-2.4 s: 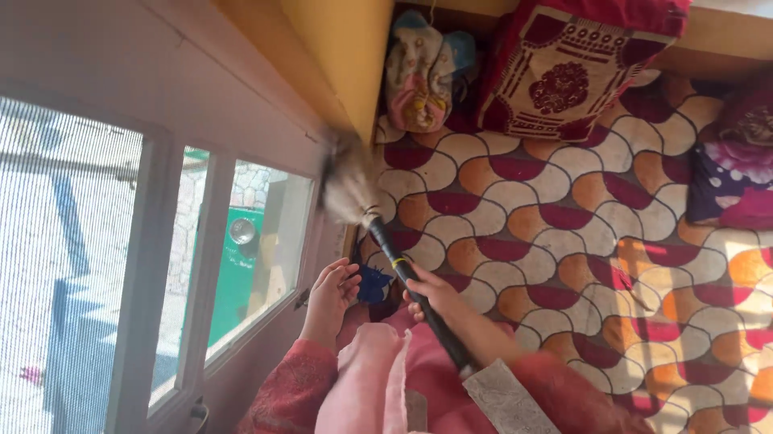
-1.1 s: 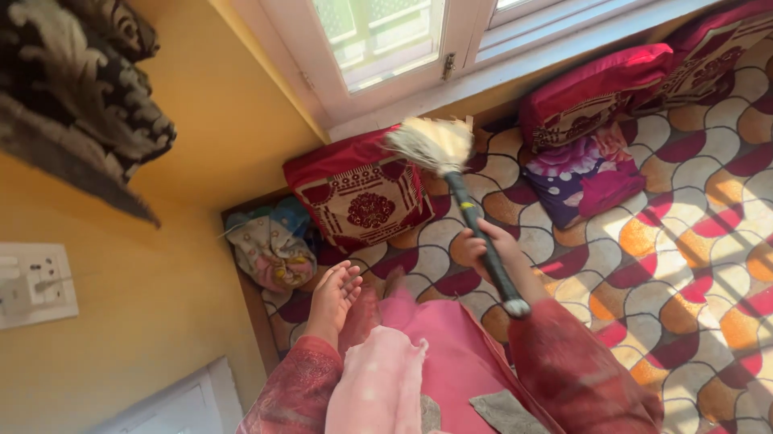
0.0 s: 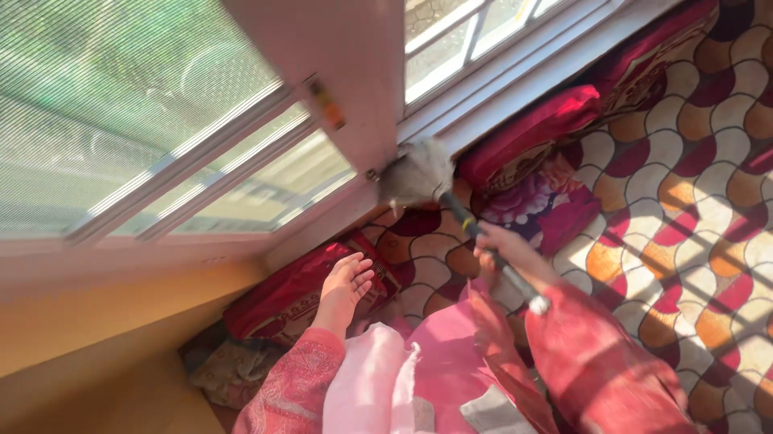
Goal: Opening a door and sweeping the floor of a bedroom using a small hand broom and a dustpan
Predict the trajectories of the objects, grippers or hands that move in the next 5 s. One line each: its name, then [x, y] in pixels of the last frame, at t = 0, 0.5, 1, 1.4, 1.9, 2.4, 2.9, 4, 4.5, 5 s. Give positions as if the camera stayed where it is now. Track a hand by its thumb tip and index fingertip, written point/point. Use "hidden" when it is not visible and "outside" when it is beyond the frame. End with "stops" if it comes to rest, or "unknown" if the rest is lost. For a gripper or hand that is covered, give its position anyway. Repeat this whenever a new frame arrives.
small hand broom with black handle: [457, 212] [506, 173] [660, 75] [611, 75] [686, 56] outside outside outside outside outside
left hand: [354, 264]/[359, 257] [432, 230]/[433, 224] [456, 175]/[457, 173] [505, 106]/[507, 107] [575, 72]/[571, 75] [701, 31]/[696, 36] [655, 45]/[642, 53] [626, 20]/[624, 21] outside unknown
right hand: [479, 239]/[478, 224] [530, 216]/[527, 186] [646, 95]/[656, 89] [633, 107]/[631, 99] [705, 79]/[698, 73] outside outside outside outside outside

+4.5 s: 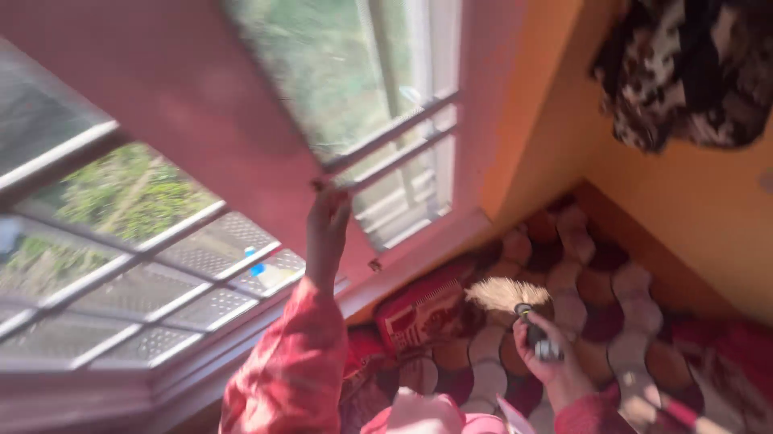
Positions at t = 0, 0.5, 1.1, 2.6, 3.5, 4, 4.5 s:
small hand broom with black handle: [527, 317] [499, 241] [510, 229] [731, 309] [714, 330] [710, 339] [667, 365]
pink-framed mesh screen window panel: [368, 121] [368, 121] [388, 51] [659, 115] [684, 145] [730, 164] [755, 189]
pink-framed glass window panel: hidden hidden hidden [361, 91] [355, 95] [334, 50] [333, 17]
metal window stay hook: hidden hidden hidden [482, 2] [482, 2] [482, 2] outside
left hand: [345, 207]/[349, 198] outside outside [244, 31]/outside [327, 158]/[301, 157] [388, 97]/[373, 82] [473, 38]/[476, 34]
right hand: [528, 313]/[520, 316] [514, 217]/[500, 223] [525, 205]/[510, 212] outside outside/[720, 306] [752, 338]/[719, 319] [721, 372]/[680, 344]

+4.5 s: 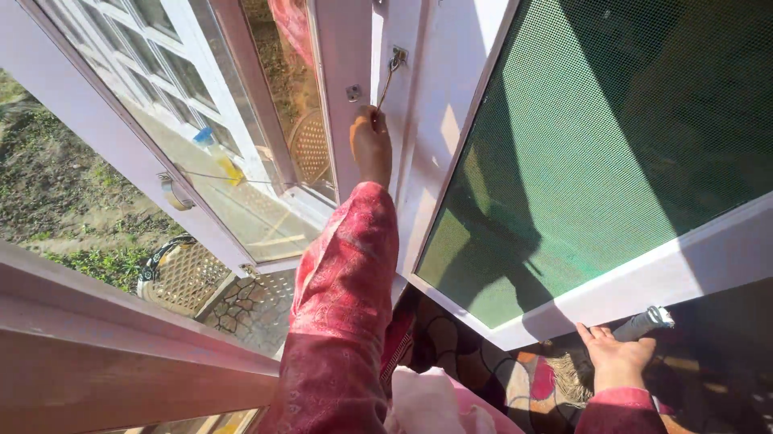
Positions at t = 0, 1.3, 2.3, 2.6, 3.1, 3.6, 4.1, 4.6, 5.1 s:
small hand broom with black handle: [614, 340] [609, 343] [599, 356] [604, 362] [602, 366] [575, 372] [471, 360] [455, 328] [427, 296]
pink-framed mesh screen window panel: [586, 181] [589, 170] [592, 180] [594, 180] [593, 185] [535, 171] [375, 217] [333, 175] [318, 140]
pink-framed glass window panel: [211, 121] [211, 121] [266, 48] [291, 95] stops
metal window stay hook: [388, 82] [367, 61] [370, 64] [369, 64] [373, 70] [371, 83] stops
left hand: [377, 118]/[378, 114] [330, 64]/[338, 73] [337, 73]/[338, 65] [337, 66]/[338, 59] [336, 90]/[339, 75] [424, 161]/[423, 130] [376, 370]/[296, 320] [149, 151]/[54, 95] [10, 82]/outside
right hand: [652, 332]/[610, 318] [644, 340]/[601, 331] [635, 350]/[601, 338] [631, 349]/[609, 338] [626, 348]/[603, 337] [560, 359]/[540, 348] [480, 344]/[467, 345] [466, 288]/[442, 291] [429, 257]/[408, 269]

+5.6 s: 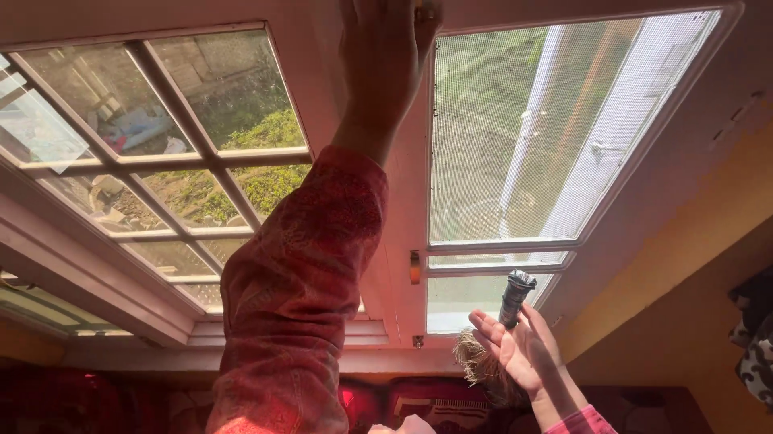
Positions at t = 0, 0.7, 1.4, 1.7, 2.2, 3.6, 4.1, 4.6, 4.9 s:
small hand broom with black handle: [502, 328] [495, 375] outside outside outside outside outside outside outside
pink-framed mesh screen window panel: [531, 163] [479, 301] stops
left hand: [431, 10]/outside [389, 282]/[379, 264] outside outside outside outside outside outside outside
right hand: [519, 301]/[499, 306] [511, 355]/[501, 370] outside outside [434, 405]/[435, 410] [438, 354]/[436, 352] [440, 355]/[439, 354] [408, 386]/[408, 393] outside

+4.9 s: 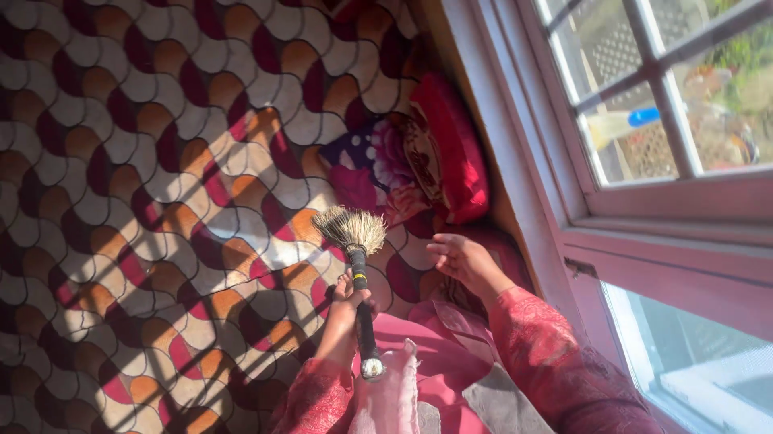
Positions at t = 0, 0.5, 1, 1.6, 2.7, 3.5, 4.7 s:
small hand broom with black handle: [360, 280] [255, 262] [196, 205] [134, 72] outside outside outside
left hand: [372, 290]/[351, 278] [259, 267]/[250, 257] [194, 207]/[187, 207] [123, 70]/[137, 95] outside outside outside
right hand: [446, 240]/[437, 238] [274, 255]/[275, 256] [203, 205]/[208, 210] [121, 75]/[133, 83] outside outside outside

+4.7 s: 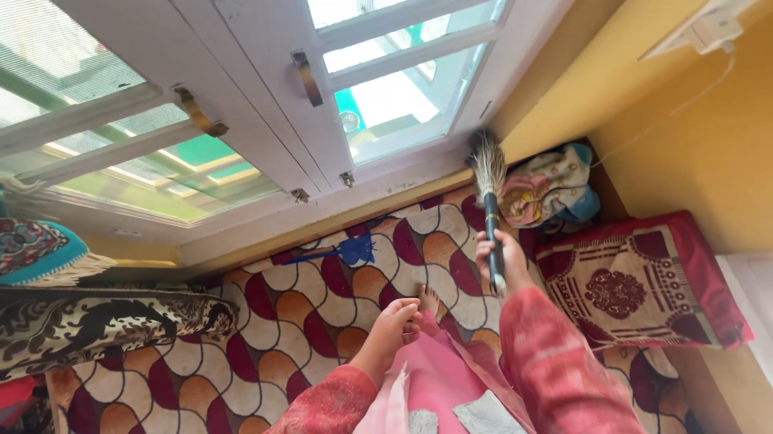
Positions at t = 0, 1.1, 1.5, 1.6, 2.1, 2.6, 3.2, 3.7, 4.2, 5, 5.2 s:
small hand broom with black handle: [492, 211] [395, 265] [486, 243] [495, 234] [467, 212] [459, 231] [464, 224] stops
left hand: [414, 305]/[420, 302] [390, 285]/[397, 281] [390, 260]/[397, 257] [389, 252]/[396, 249] [349, 213]/[357, 213] [357, 215]/[363, 217] [364, 209]/[371, 210] stops
right hand: [491, 231]/[482, 234] [431, 293]/[422, 285] [482, 262]/[486, 269] [486, 255]/[490, 259] [456, 220]/[457, 228] [450, 242]/[447, 246] [455, 235]/[452, 241] [455, 233]/[452, 239] stops

